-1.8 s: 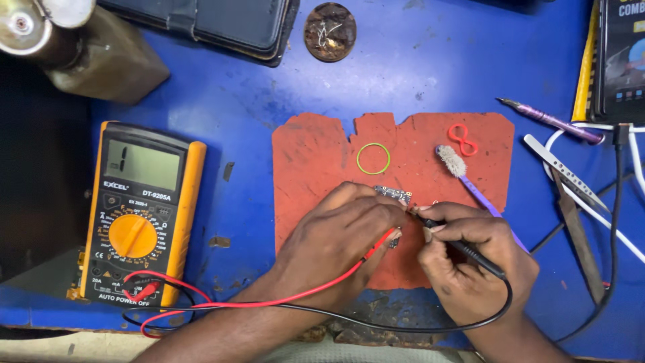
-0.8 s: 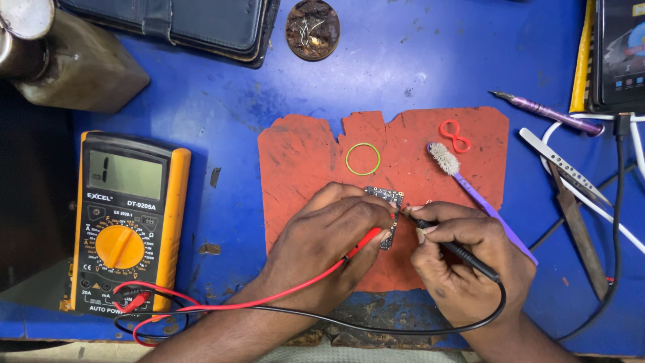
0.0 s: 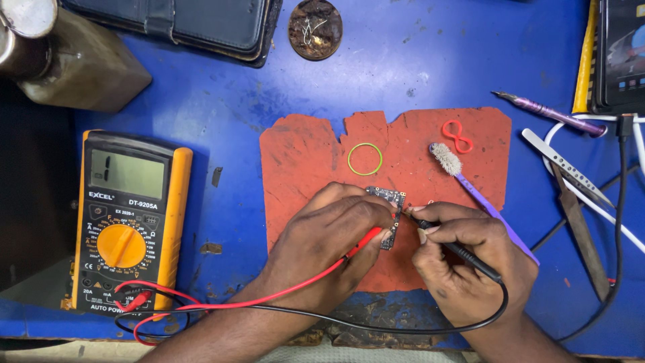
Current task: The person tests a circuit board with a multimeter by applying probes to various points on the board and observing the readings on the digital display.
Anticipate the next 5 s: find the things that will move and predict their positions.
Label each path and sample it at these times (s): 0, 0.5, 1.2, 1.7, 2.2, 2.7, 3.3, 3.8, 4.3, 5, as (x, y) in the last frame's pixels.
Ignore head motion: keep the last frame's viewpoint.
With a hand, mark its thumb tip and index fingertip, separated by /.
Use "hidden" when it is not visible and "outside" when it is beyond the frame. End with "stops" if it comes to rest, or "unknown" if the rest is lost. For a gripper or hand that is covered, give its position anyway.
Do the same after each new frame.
red multimeter probe: (368, 239) (368, 239) (369, 239) (369, 239) (369, 239) (369, 239) (326, 246) (341, 261) (339, 253) (337, 253)
black multimeter probe: (455, 247) (455, 247) (456, 247) (456, 247) (456, 246) (456, 247) (473, 248) (462, 240) (464, 240) (448, 249)
left hand: (383, 238)/(387, 221) (385, 238)/(389, 219) (388, 237)/(389, 217) (386, 239)/(389, 220) (385, 238)/(388, 224) (383, 240)/(388, 222) (350, 232)/(341, 227) (358, 260)/(359, 247) (361, 256)/(362, 241) (359, 245)/(363, 230)
right hand: (423, 229)/(445, 227) (425, 231)/(444, 228) (424, 230)/(445, 227) (424, 229)/(445, 226) (424, 229)/(445, 226) (423, 229)/(444, 226) (450, 229)/(476, 229) (432, 229)/(451, 221) (431, 227)/(447, 217) (417, 235)/(429, 222)

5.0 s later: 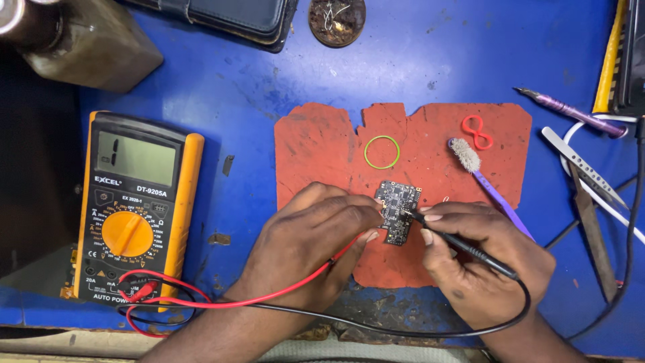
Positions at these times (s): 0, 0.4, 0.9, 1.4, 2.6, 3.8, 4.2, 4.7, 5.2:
red multimeter probe: (350, 245) (347, 249) (347, 245) (350, 246) (350, 251) (363, 239) stops

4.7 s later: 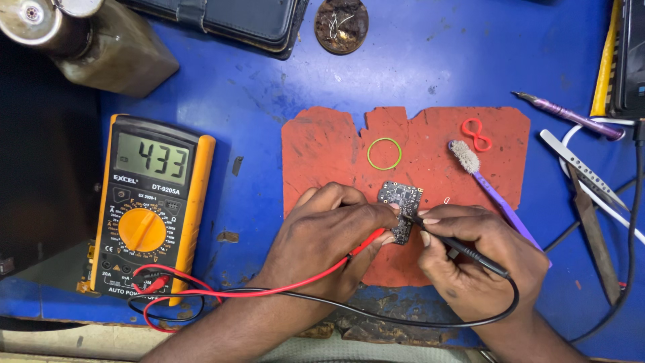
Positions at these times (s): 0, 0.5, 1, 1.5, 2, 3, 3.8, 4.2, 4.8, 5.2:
red multimeter probe: (370, 239) (369, 240) (368, 242) (368, 242) (368, 242) (359, 240) stops
black multimeter probe: (459, 245) (458, 246) (456, 253) (455, 253) (455, 253) (452, 254) (457, 252) (456, 249) (459, 246) (455, 263)
left hand: (381, 245)/(389, 220) (380, 244)/(389, 220) (379, 247)/(389, 221) (382, 248)/(387, 224) (377, 248)/(387, 221) (372, 240)/(377, 227) stops
right hand: (429, 233)/(441, 224) (425, 232)/(439, 223) (423, 237)/(438, 229) (422, 238)/(437, 231) (420, 238)/(436, 228) (418, 239)/(432, 231) (426, 238)/(438, 229) (425, 236)/(438, 226) (427, 231)/(441, 223) (418, 240)/(435, 236)

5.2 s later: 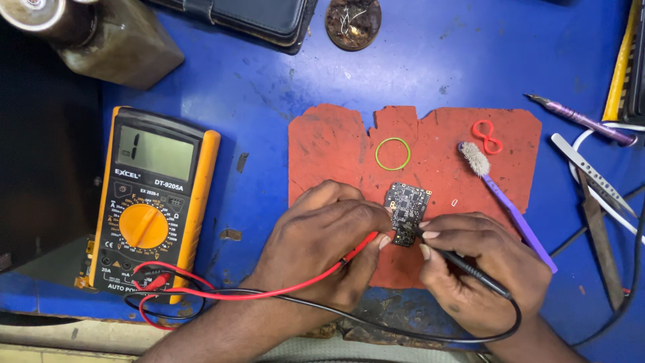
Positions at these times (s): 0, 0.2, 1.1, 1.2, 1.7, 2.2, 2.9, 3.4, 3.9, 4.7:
left hand: (381, 240)/(384, 227) (381, 240)/(384, 226) (377, 233)/(381, 213) (379, 232)/(382, 215) stops

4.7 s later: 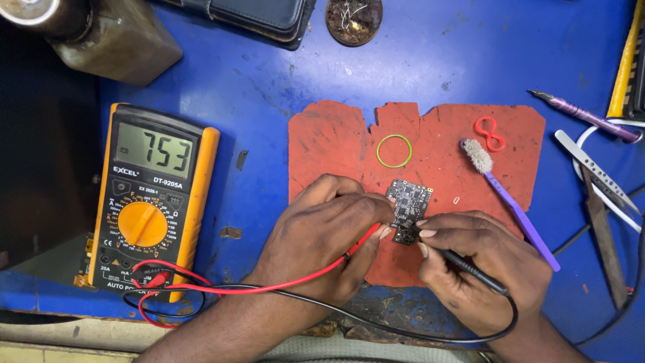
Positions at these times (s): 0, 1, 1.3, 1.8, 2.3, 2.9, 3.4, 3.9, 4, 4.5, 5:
black multimeter probe: (460, 262) (455, 260) (455, 260) (455, 258) (456, 259) (466, 250) stops
right hand: (421, 240)/(437, 235) (419, 241)/(434, 235) (420, 241)/(434, 234) (421, 242)/(433, 232) (421, 242)/(433, 232) (435, 230)/(449, 222) stops

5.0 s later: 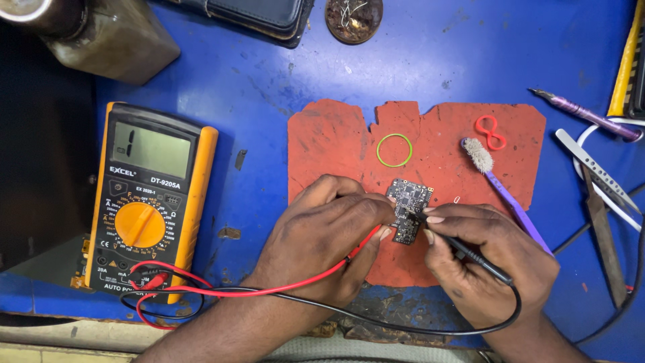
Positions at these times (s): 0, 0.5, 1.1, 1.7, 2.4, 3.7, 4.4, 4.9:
black multimeter probe: (463, 248) (468, 242) (462, 239) (480, 244) (491, 288) (455, 280) stops
right hand: (431, 230)/(443, 218) (437, 224)/(450, 214) (432, 225)/(442, 209) (447, 227)/(459, 217) (455, 262)/(475, 250) (424, 256)/(438, 248) stops

